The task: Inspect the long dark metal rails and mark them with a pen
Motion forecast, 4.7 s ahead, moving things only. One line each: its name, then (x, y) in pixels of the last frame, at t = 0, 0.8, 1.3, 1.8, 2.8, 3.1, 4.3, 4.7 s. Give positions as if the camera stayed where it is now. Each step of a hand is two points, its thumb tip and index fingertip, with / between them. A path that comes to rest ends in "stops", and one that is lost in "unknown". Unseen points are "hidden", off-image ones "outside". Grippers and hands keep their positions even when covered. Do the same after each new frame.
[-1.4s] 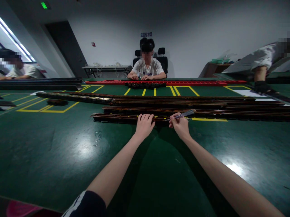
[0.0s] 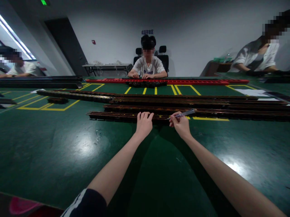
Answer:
grey marking pen: (184, 114) (186, 114) (186, 114) (189, 114) (190, 115) (191, 115) (199, 117) (200, 117)
left hand: (149, 120)/(153, 114) (148, 120)/(152, 114) (151, 120)/(154, 113) (155, 121)/(156, 115) (155, 121)/(156, 115) (155, 121)/(156, 115) (158, 120)/(157, 115) (158, 120)/(156, 115)
right hand: (169, 114)/(171, 118) (172, 113)/(174, 118) (172, 113)/(173, 118) (175, 113)/(177, 117) (175, 113)/(176, 118) (176, 114)/(177, 118) (183, 115)/(184, 119) (186, 114)/(186, 119)

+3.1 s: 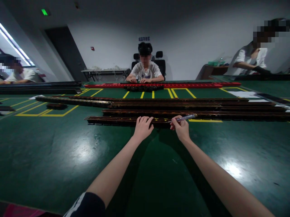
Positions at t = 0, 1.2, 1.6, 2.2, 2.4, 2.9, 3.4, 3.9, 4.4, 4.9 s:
grey marking pen: (185, 118) (192, 119) (194, 120) (194, 120) (195, 120) (200, 120) (188, 125) (177, 128) (179, 126) (176, 128)
bundle of dark metal rails: (133, 122) (134, 122) (134, 122) (134, 122) (134, 122) (134, 122) (134, 122) (136, 122) (142, 122) (145, 122)
left hand: (152, 124)/(153, 118) (155, 124)/(154, 118) stops
right hand: (171, 117)/(172, 121) (178, 118)/(179, 122) (180, 117)/(181, 122) (181, 118)/(182, 122) (182, 118)/(182, 122) (188, 117)/(187, 122) (180, 118)/(179, 118) (171, 126)/(172, 125) (177, 125)/(175, 123) (171, 127)/(169, 123)

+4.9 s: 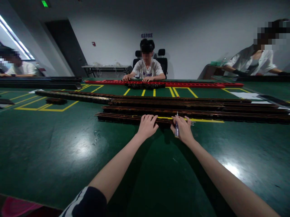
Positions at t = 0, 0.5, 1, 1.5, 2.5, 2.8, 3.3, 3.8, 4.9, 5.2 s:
grey marking pen: (177, 127) (178, 126) (177, 126) (176, 127) (178, 126) (179, 126) (178, 126) hidden (189, 120) (176, 114)
bundle of dark metal rails: (146, 120) (154, 122) (157, 122) (163, 122) (173, 123) (180, 123) (183, 123) (192, 123) stops
left hand: (156, 123)/(158, 116) (155, 122)/(156, 116) (155, 122)/(156, 116) (154, 121)/(155, 115) (154, 122)/(156, 116) (154, 122)/(155, 116) (154, 121)/(155, 116) (153, 121)/(154, 116) (139, 113)/(140, 121) (140, 114)/(141, 122)
right hand: (172, 125)/(170, 121) (177, 124)/(173, 120) (176, 124)/(173, 122) (173, 125)/(171, 120) (174, 125)/(174, 122) (179, 123)/(176, 122) (173, 124)/(174, 123) unknown

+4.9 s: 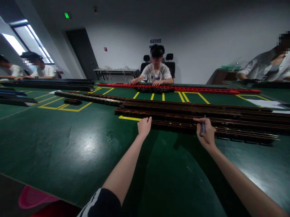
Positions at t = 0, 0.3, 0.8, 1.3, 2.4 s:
grey marking pen: (203, 127) (190, 120) (173, 114) (170, 116) (171, 117)
right hand: (197, 124)/(196, 121) (181, 115)/(180, 115) (164, 111)/(160, 117) (160, 116)/(161, 120) (161, 118)/(163, 120)

